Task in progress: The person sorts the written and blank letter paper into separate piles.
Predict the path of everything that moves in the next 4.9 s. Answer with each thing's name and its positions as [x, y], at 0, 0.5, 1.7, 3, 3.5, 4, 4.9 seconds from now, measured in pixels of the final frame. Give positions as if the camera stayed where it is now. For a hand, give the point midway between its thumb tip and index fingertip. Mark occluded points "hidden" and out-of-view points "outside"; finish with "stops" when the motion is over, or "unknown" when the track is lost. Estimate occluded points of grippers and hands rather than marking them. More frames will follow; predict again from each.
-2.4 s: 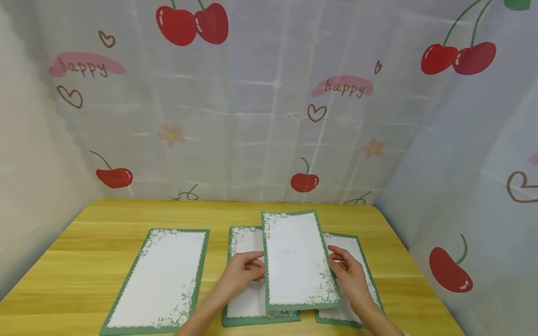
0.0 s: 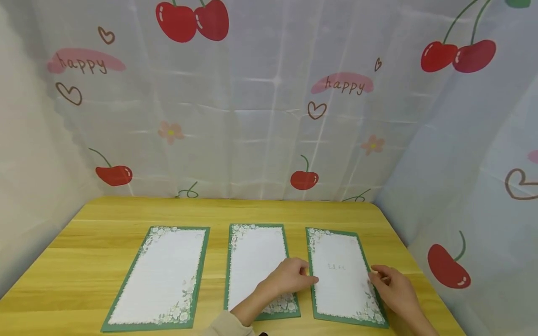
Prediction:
blank green-bordered letter paper: [259, 268] [259, 268] [259, 268] [258, 270] [257, 267] [257, 265] [246, 265]
left hand: [312, 280] [269, 263] [236, 267] [236, 265] [234, 259] [230, 259] [221, 257]
right hand: [372, 271] [328, 259] [289, 268] [287, 267] [288, 261] [289, 259] [279, 255]

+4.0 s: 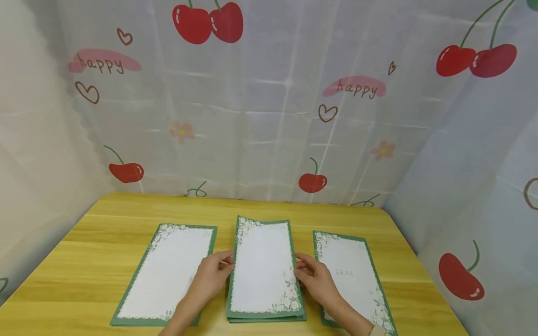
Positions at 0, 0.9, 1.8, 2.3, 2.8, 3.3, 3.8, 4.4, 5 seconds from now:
blank green-bordered letter paper: [265, 266] [254, 264] [238, 262] [216, 266] [194, 270] [179, 273] [176, 277] [171, 279] [171, 278]
left hand: [237, 260] [228, 256] [209, 255] [187, 257] [165, 260] [151, 261] [150, 262] stops
right hand: [296, 262] [286, 258] [273, 258] [254, 262] [231, 267] [218, 272] [212, 274] [208, 278] [210, 278]

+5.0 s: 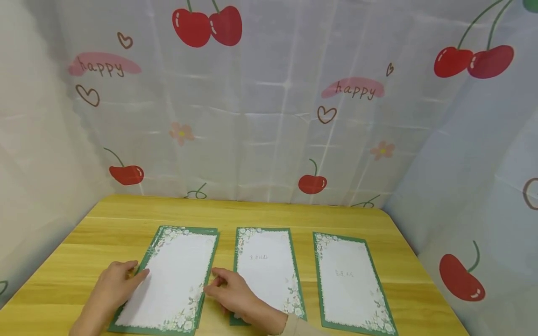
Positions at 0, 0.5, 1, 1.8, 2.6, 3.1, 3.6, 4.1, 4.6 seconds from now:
written green-bordered letter paper: [266, 274] [266, 274] [266, 274] [266, 274] [269, 273] [269, 272] [270, 268] [274, 263] [287, 265]
left hand: [148, 268] [189, 263] [229, 274] [243, 275] [245, 271] [243, 264] [240, 258] [242, 254] [260, 257]
right hand: [210, 279] [261, 268] [294, 266] [293, 272] [293, 272] [294, 264] [297, 262] [301, 259] [316, 262]

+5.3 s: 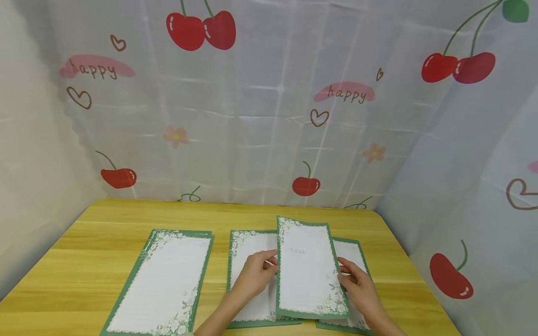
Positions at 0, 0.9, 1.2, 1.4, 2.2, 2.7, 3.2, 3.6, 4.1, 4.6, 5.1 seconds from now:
written green-bordered letter paper: [308, 267] [343, 278] stops
left hand: [281, 260] [316, 267] [316, 272] [314, 276] [313, 275] [303, 263] [274, 262] [250, 263] [240, 271] [239, 272] [240, 267]
right hand: [340, 266] [370, 273] [371, 275] [370, 279] [370, 279] [353, 272] [319, 268] [301, 271] [295, 276] [290, 277] [290, 275]

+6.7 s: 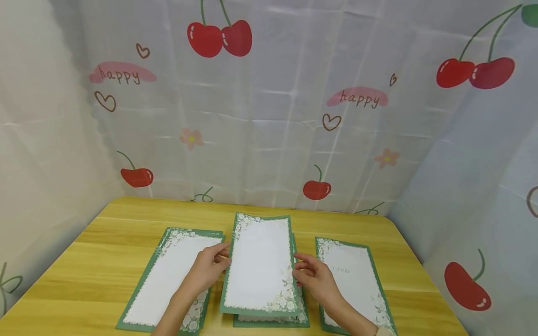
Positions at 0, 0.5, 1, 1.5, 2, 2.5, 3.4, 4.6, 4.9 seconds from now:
blank green-bordered letter paper: [261, 263] [247, 266] [224, 267] [196, 270] [183, 272] [179, 279] stops
left hand: [234, 253] [221, 253] [198, 254] [169, 256] [156, 259] [156, 264] unknown
right hand: [295, 262] [282, 267] [258, 270] [232, 273] [220, 276] [216, 280] [216, 281] [268, 260] [286, 262]

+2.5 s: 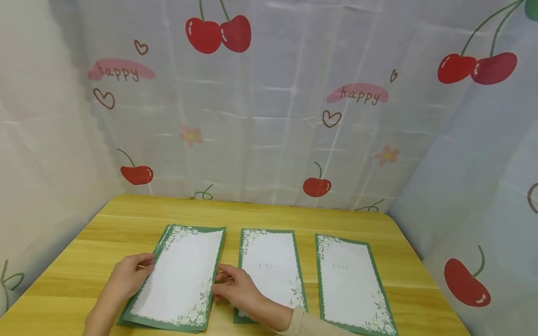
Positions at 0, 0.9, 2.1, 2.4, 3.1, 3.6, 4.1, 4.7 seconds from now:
written green-bordered letter paper: [270, 274] [270, 274] [270, 274] [270, 274] [270, 274] [270, 274] [272, 266] [271, 260]
right hand: [216, 277] [216, 278] [268, 257] [286, 259] [301, 271] [297, 269] [297, 266] [298, 260]

